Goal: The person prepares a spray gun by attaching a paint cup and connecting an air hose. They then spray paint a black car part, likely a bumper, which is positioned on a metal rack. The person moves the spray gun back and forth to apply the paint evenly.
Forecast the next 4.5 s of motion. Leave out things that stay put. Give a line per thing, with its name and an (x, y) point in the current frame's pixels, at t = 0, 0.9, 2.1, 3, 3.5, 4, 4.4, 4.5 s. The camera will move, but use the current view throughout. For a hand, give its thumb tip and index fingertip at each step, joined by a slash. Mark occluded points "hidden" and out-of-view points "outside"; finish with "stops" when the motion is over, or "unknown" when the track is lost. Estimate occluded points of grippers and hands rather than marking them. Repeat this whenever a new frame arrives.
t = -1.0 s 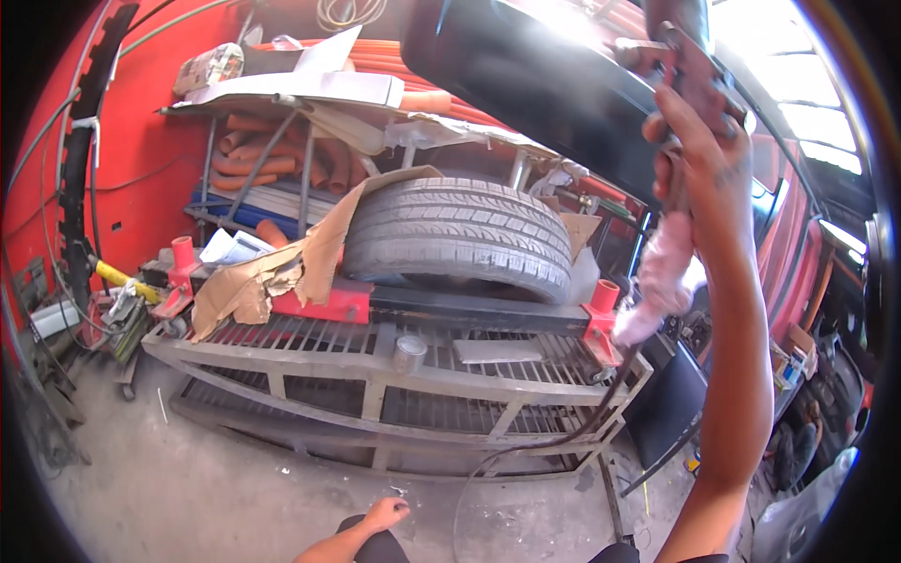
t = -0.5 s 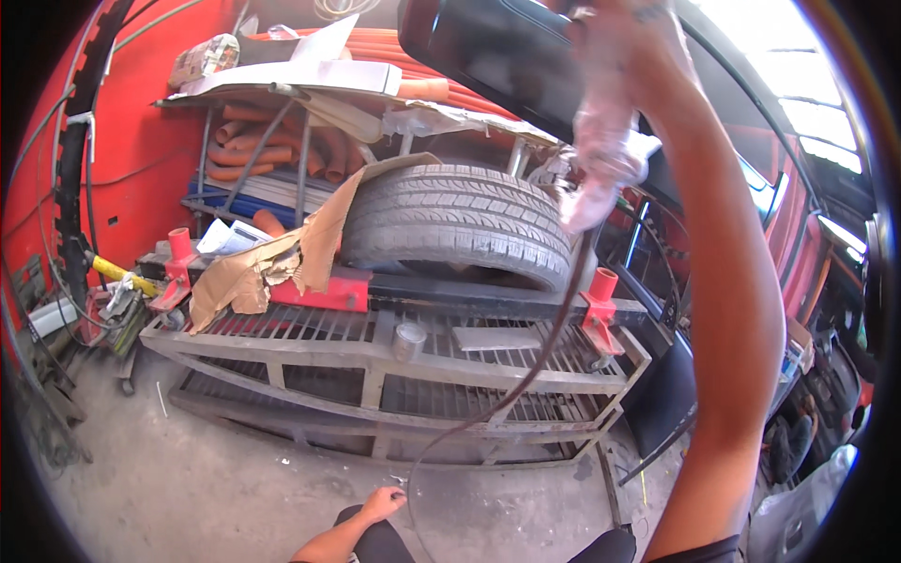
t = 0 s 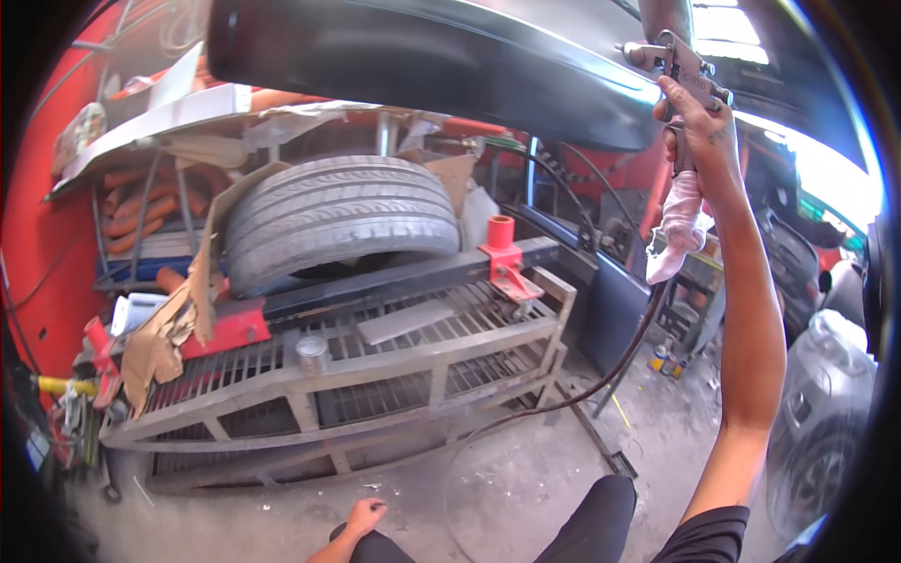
metal spray gun with paint cup and attached air hose: (683, 73) (734, 172) (440, 191) (714, 227) (694, 260) (710, 268) (719, 271) (722, 267)
left hand: (387, 509)/(385, 504) (384, 510)/(380, 504) (381, 509)/(378, 504) (382, 510)/(378, 505) (428, 507)/(421, 502) (502, 468)/(483, 467) (628, 339)/(607, 342) (639, 330)/(619, 333)
right hand: (659, 83)/(656, 98) (717, 178)/(710, 199) (401, 228)/(403, 251) (698, 231)/(691, 241) (685, 269)/(678, 267) (702, 271)/(697, 270) (716, 280)/(709, 272) (720, 277)/(712, 270)

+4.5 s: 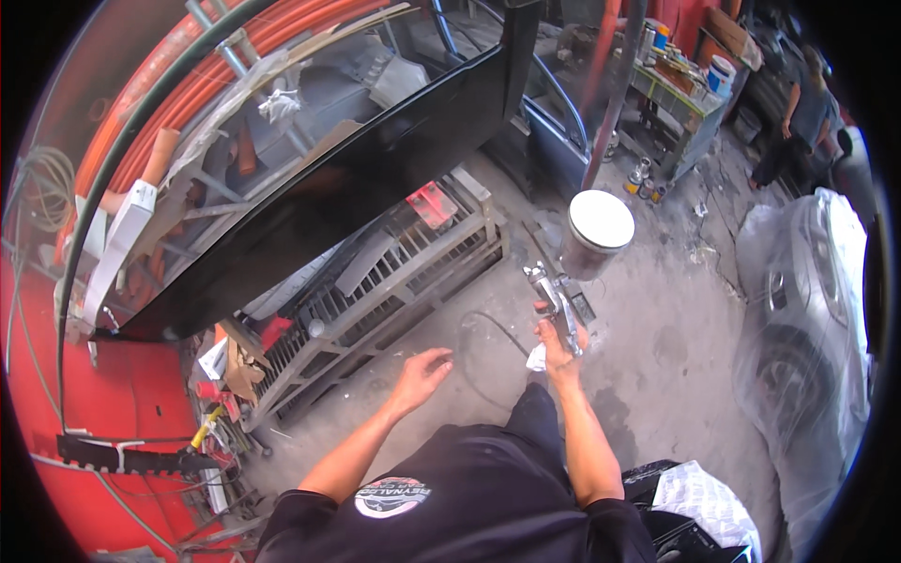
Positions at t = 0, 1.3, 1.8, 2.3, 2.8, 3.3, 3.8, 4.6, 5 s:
metal spray gun with paint cup and attached air hose: (559, 300) (568, 315) (600, 290) (691, 243) (717, 194) (734, 123) (741, 73) (708, 59) (682, 66)
left hand: (449, 366)/(448, 351) (588, 264)/(563, 198) (628, 238)/(593, 170) (709, 197)/(657, 132) (646, 197)/(622, 183) (636, 239)/(624, 234) (629, 223)/(615, 222) (593, 115)/(572, 125) (578, 127)/(580, 134)
right hand: (539, 324)/(546, 302) (550, 337)/(552, 307) (572, 318)/(577, 280) (664, 275)/(664, 240) (712, 208)/(706, 195) (735, 133)/(726, 121) (746, 83)/(737, 71) (709, 71)/(702, 71) (690, 77)/(683, 77)

